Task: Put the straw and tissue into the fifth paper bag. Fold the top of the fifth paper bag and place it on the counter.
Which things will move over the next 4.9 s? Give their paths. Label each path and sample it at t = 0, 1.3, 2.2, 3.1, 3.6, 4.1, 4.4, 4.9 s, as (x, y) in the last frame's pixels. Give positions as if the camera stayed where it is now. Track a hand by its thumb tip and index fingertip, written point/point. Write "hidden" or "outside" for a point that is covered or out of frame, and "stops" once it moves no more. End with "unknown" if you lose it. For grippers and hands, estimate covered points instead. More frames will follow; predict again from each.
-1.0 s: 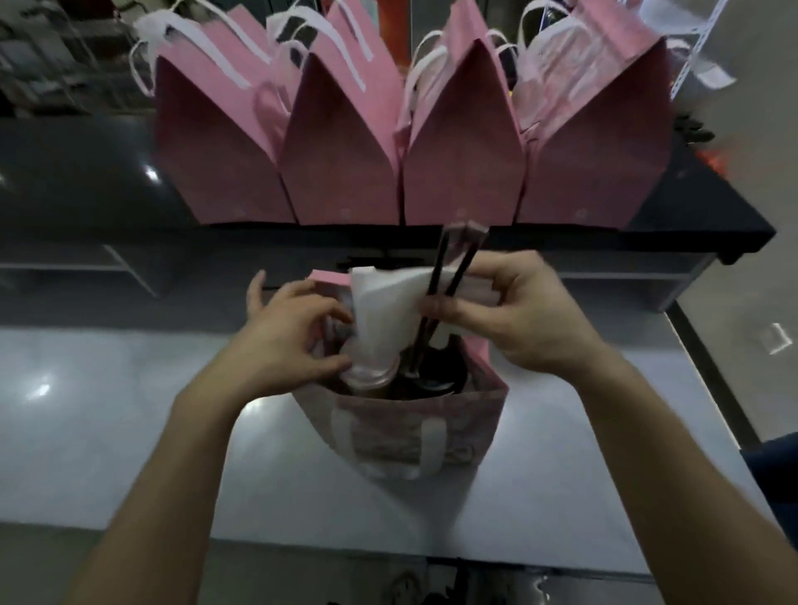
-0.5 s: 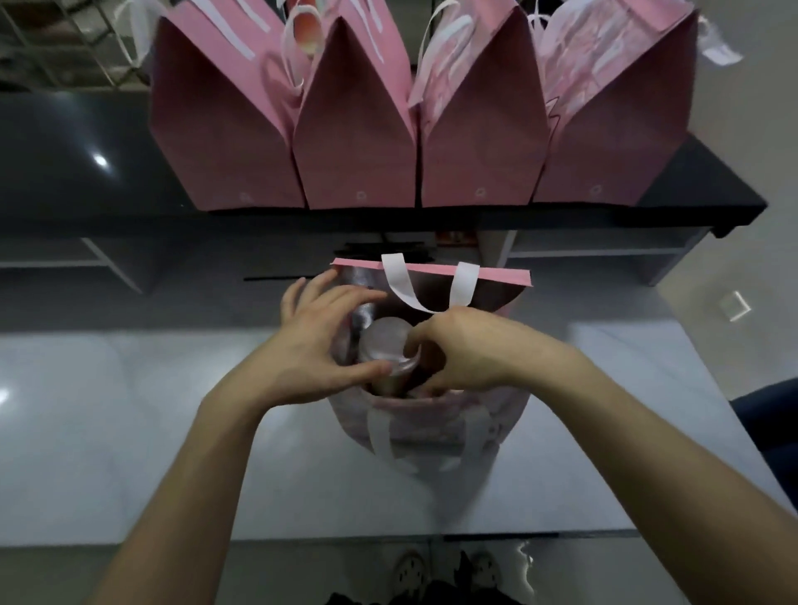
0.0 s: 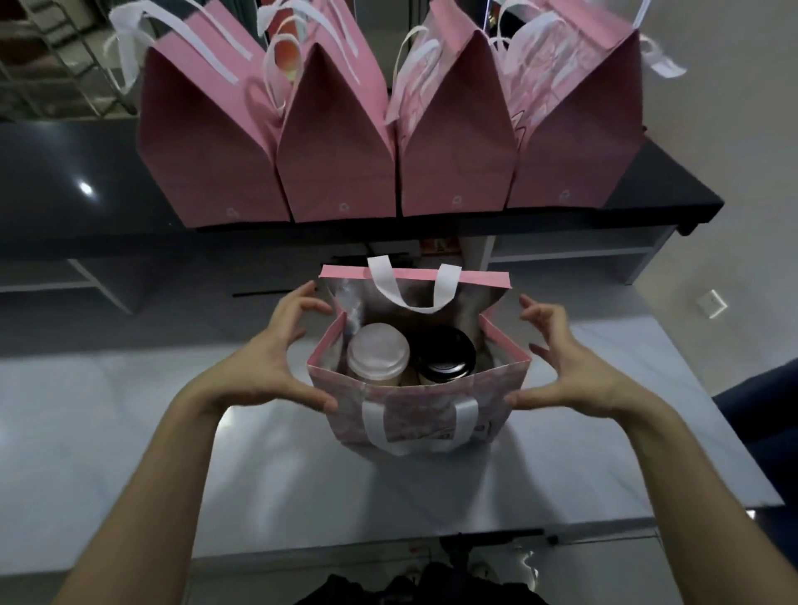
pink patterned bag with white handles: (415, 374) (415, 367) (422, 375) (415, 376) (414, 380) (410, 380) (408, 373) (403, 362)
left hand: (336, 412)/(340, 309) (351, 326)/(337, 306) (356, 326)/(361, 318) (386, 297)/(384, 293) (407, 321)/(398, 321) (347, 331)/(353, 316) (348, 300)/(353, 293) (300, 358)/(316, 321)
right hand: (505, 409)/(509, 323) (471, 328)/(488, 306) (480, 323)/(481, 322) (434, 293)/(444, 286) (432, 317)/(427, 321) (473, 332)/(482, 312) (479, 328)/(493, 331) (439, 430)/(459, 346)

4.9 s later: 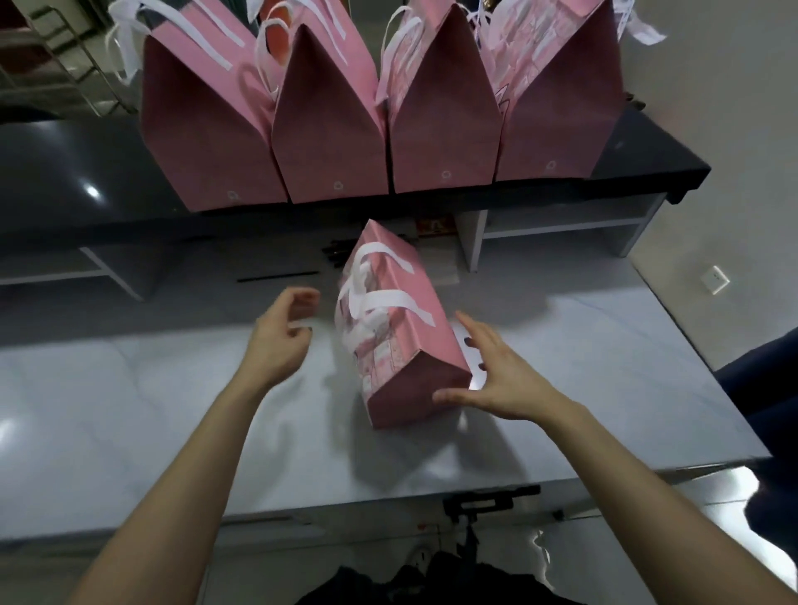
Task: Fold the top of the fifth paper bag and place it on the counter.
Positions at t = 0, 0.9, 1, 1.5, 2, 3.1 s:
pink patterned bag with white handles: (399, 331) (329, 331) (272, 331) outside (38, 156) (111, 134)
left hand: (302, 332)/(317, 297) (348, 433)/(288, 330) (293, 437)/(235, 333) (0, 376)/outside (57, 236)/(15, 151) (101, 192)/(73, 121)
right hand: (434, 391)/(453, 315) (347, 430)/(383, 310) (293, 436)/(334, 309) outside/(18, 224) (54, 232)/(96, 122) (231, 339)/(258, 310)

